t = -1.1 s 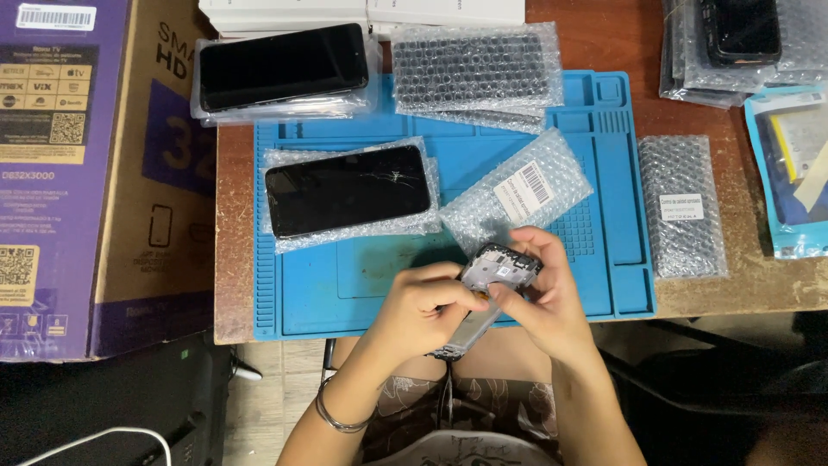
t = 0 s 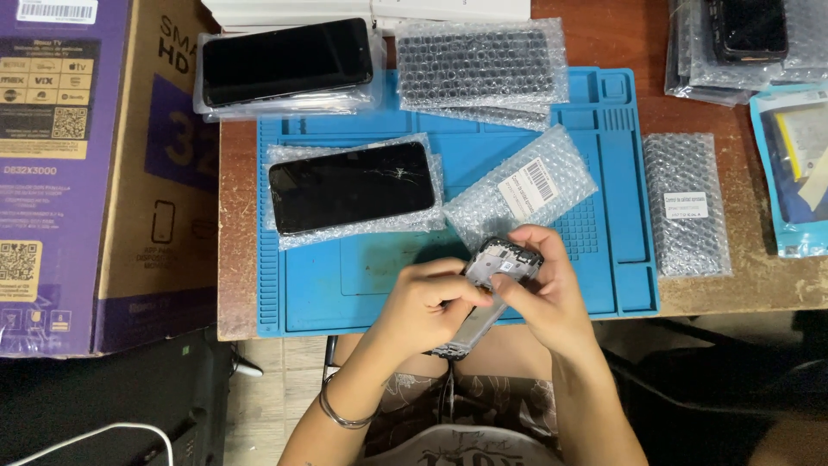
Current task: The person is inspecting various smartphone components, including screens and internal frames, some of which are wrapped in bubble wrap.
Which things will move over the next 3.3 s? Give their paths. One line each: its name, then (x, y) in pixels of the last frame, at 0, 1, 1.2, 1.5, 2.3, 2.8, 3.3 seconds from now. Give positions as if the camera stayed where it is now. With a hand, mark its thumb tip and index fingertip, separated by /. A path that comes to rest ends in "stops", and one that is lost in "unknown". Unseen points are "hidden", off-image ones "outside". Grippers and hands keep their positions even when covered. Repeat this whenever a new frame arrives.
phone screen assembly with silver internal frame: (477, 298) (482, 300) (485, 301) (481, 310) (480, 297) (467, 289) (468, 282)
left hand: (477, 287)/(484, 306) (478, 285)/(483, 302) (482, 287)/(485, 302) (486, 294)/(488, 306) (482, 280)/(483, 257) (466, 268)/(460, 246) (463, 261)/(462, 250)
right hand: (489, 280)/(511, 235) (652, 360)/(661, 360) (625, 346)/(643, 330) (497, 366)/(506, 296) (595, 331)/(606, 298) (495, 327)/(502, 287) (654, 349)/(625, 310)

